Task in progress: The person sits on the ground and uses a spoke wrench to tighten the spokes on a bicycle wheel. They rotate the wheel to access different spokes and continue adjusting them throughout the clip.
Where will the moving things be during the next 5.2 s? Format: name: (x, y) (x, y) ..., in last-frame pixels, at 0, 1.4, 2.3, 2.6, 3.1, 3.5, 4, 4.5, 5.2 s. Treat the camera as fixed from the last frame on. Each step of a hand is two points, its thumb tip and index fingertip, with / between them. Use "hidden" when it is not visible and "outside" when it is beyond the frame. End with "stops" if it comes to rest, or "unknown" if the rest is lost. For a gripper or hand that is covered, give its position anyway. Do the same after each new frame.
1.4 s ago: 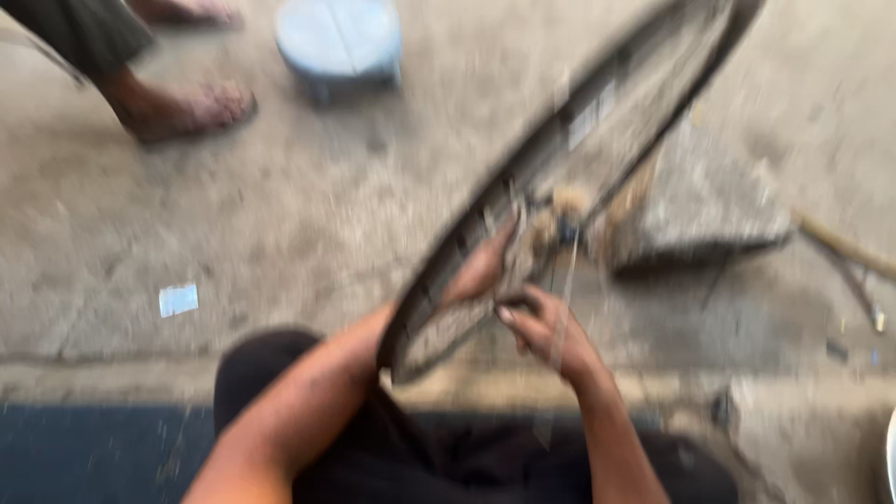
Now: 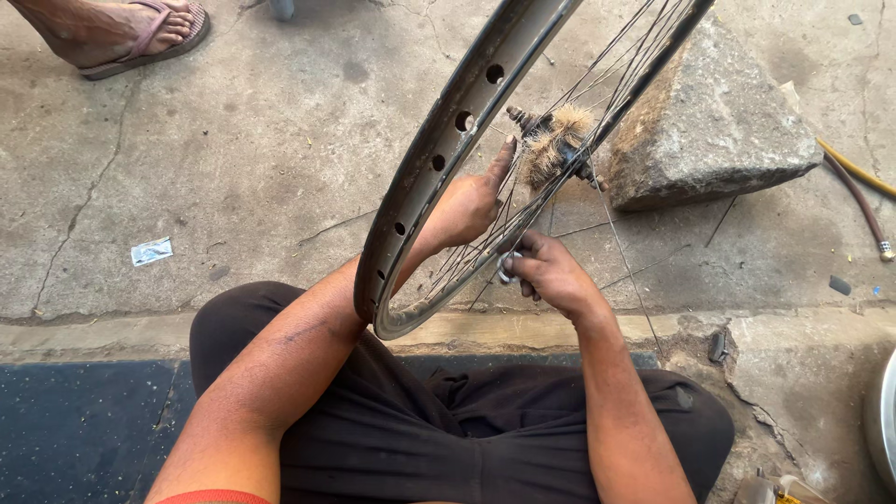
bicycle wheel without tire: (553, 147) (559, 160) (563, 153) (563, 155) (552, 142) (551, 151) (556, 160) (559, 169) (555, 159)
round metal spoke wrench: (507, 267) (453, 292) (468, 310) (460, 315) (453, 293) (442, 304) (453, 337) (513, 268) (518, 251)
left hand: (484, 197)/(505, 134) (472, 198)/(496, 171) (492, 199)/(492, 192) (494, 203)/(489, 194) (491, 216)/(483, 190) (477, 213)/(483, 196) (491, 223)/(478, 218) (498, 223)/(480, 218) (501, 227)/(479, 216)
right hand: (505, 264)/(496, 257) (454, 284)/(444, 279) (461, 301)/(455, 288) (454, 304)/(448, 274) (449, 278)/(437, 266) (437, 297)/(434, 294) (452, 337)/(441, 333) (513, 262)/(504, 248) (518, 240)/(511, 217)

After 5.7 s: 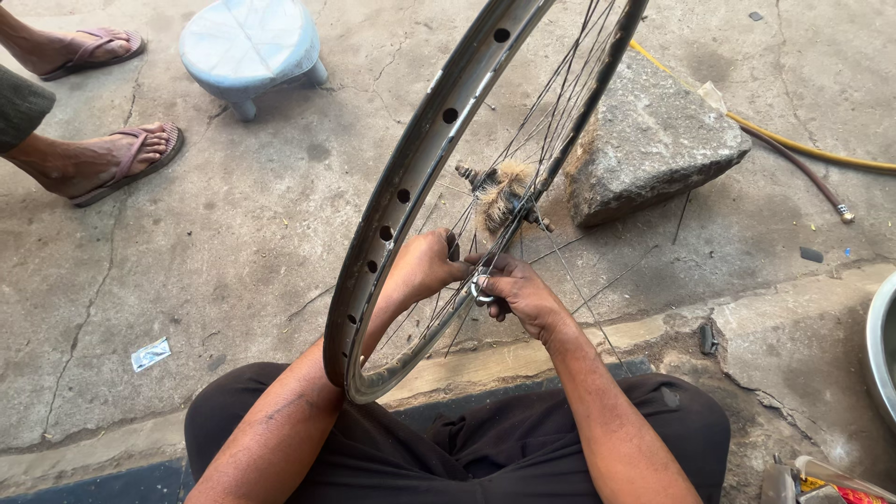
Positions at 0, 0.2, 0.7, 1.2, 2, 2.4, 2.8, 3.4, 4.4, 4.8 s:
bicycle wheel without tire: (504, 197) (505, 197) (500, 195) (503, 196) (514, 185) (510, 185) (513, 189) (519, 180) (507, 181) (507, 189)
round metal spoke wrench: (482, 288) (481, 288) (474, 293) (504, 296) hidden hidden hidden hidden (552, 268) (646, 261)
left hand: (471, 272)/(449, 262) (468, 276)/(445, 262) (466, 266)/(446, 258) (469, 267)/(450, 258) (472, 259)/(454, 249) (474, 259)/(456, 255) (477, 253)/(464, 252) (474, 249)/(467, 235) (479, 246)/(464, 232) (467, 256)/(451, 246)
right hand: (479, 278)/(470, 263) (478, 279)/(470, 267) (473, 281)/(465, 262) (485, 265)/(490, 273) (487, 246)/(494, 236) (477, 239)/(478, 215) (486, 232)/(495, 222) (482, 242)/(491, 221) (549, 250)/(541, 239) (654, 249)/(660, 234)

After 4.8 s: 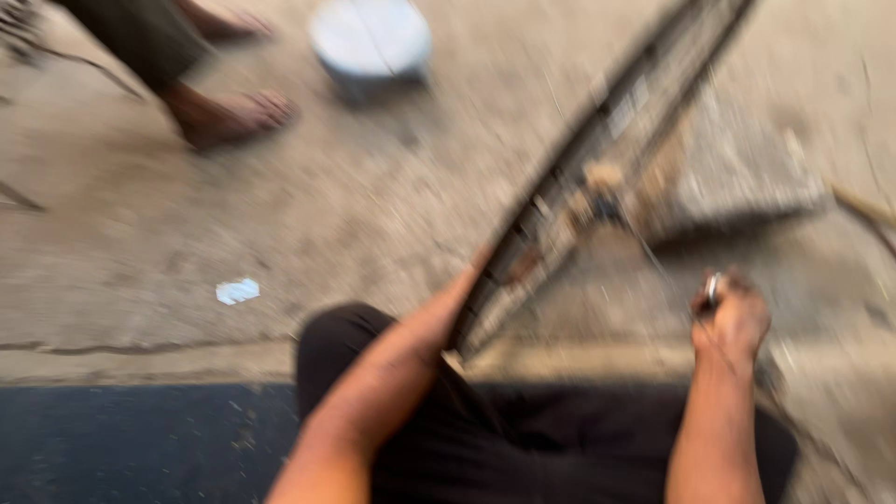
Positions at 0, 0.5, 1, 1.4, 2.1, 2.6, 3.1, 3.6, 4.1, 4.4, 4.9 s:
bicycle wheel without tire: (595, 199) (587, 188) (577, 185) (589, 187) (588, 185) (596, 189) (600, 195) (595, 195) (600, 196) (587, 192) (570, 177)
round metal spoke wrench: (713, 290) (743, 300) (508, 323) (497, 319) (503, 323) (501, 322) (500, 323) (487, 322) (493, 321) stops
left hand: (546, 253)/(531, 243) (543, 252)/(528, 236) (537, 249)/(522, 233) (546, 251)/(527, 234) (545, 248)/(530, 232) (547, 255)/(531, 239) (547, 257)/(532, 242) (543, 258)/(525, 244) (544, 241)/(532, 240) (538, 251)/(526, 234) (534, 244)/(519, 224)
right hand: (723, 280)/(731, 267) (745, 303)/(746, 295) (505, 322)/(505, 314) (504, 322)/(492, 306) (504, 318)/(498, 308) (501, 315)/(498, 310) (502, 320)/(496, 312) (482, 314)/(507, 333) (496, 319)/(490, 310) (490, 323)/(485, 311) (494, 313)/(483, 306)

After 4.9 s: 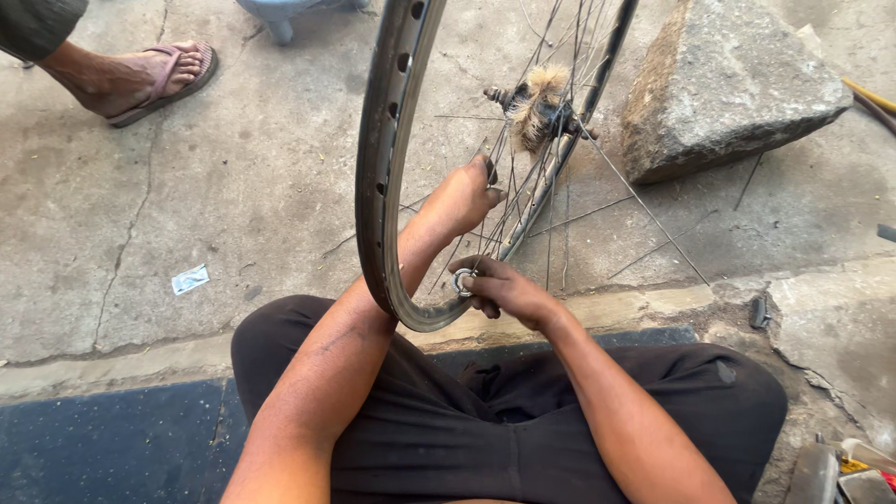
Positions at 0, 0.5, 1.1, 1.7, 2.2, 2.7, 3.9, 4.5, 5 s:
bicycle wheel without tire: (539, 109) (538, 111) (521, 106) (542, 106) (540, 104) (548, 111) (568, 125) (562, 119) (570, 122)
left hand: (502, 194)/(485, 172) (502, 194)/(483, 170) (494, 190)/(475, 175) (502, 190)/(483, 167) (504, 192)/(485, 169) (504, 195)/(487, 176) (512, 201)/(498, 186) (514, 196)/(497, 177) (512, 199)/(497, 184)
right hand: (462, 279)/(452, 270) (453, 280)/(459, 278) (457, 288)/(454, 274) (473, 283)/(458, 254) (460, 267)/(465, 264) (457, 275)/(477, 284) (459, 273)/(456, 276) (472, 287)/(466, 278) (463, 288)/(458, 275)

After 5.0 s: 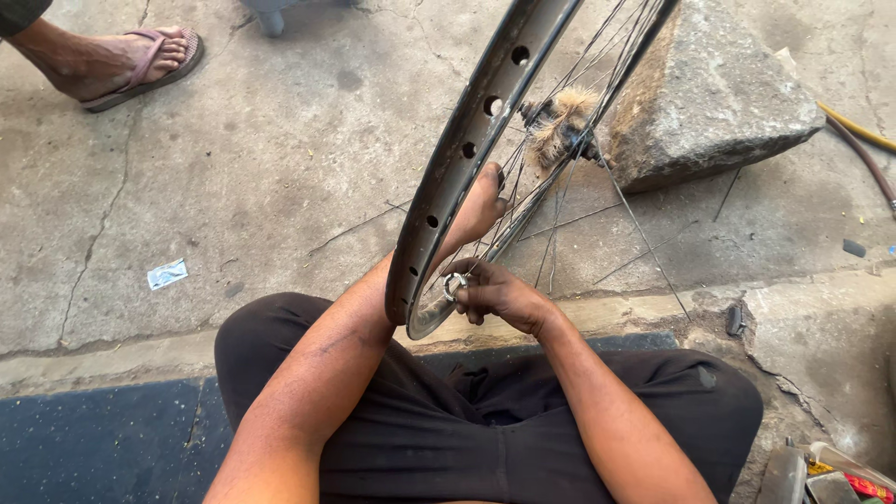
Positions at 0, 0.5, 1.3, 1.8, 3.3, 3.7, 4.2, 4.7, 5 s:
round metal spoke wrench: (455, 287) (455, 286) (457, 285) (463, 276) (467, 271) (460, 285) stops
right hand: (453, 290)/(448, 276) (461, 282)/(451, 277) (473, 281)/(457, 262) (461, 264)/(458, 260) (466, 261)/(460, 261) (460, 276)/(455, 267) (457, 274)/(456, 278) (445, 283)/(467, 293) (465, 295)/(455, 275)

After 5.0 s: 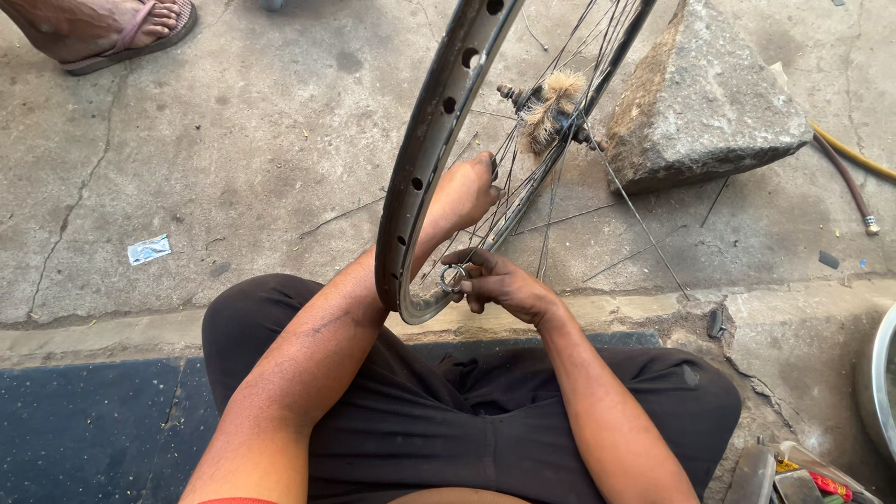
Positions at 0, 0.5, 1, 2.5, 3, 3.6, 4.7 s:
bicycle wheel without tire: (552, 112) (566, 125) (572, 128) (556, 114) (563, 124) (573, 133) (571, 132)
left hand: (498, 190)/(484, 172) (500, 193)/(489, 185) (505, 201)/(495, 199) (504, 191)/(489, 170) (500, 195)/(488, 180) (507, 202)/(496, 191) (510, 182)/(508, 185)

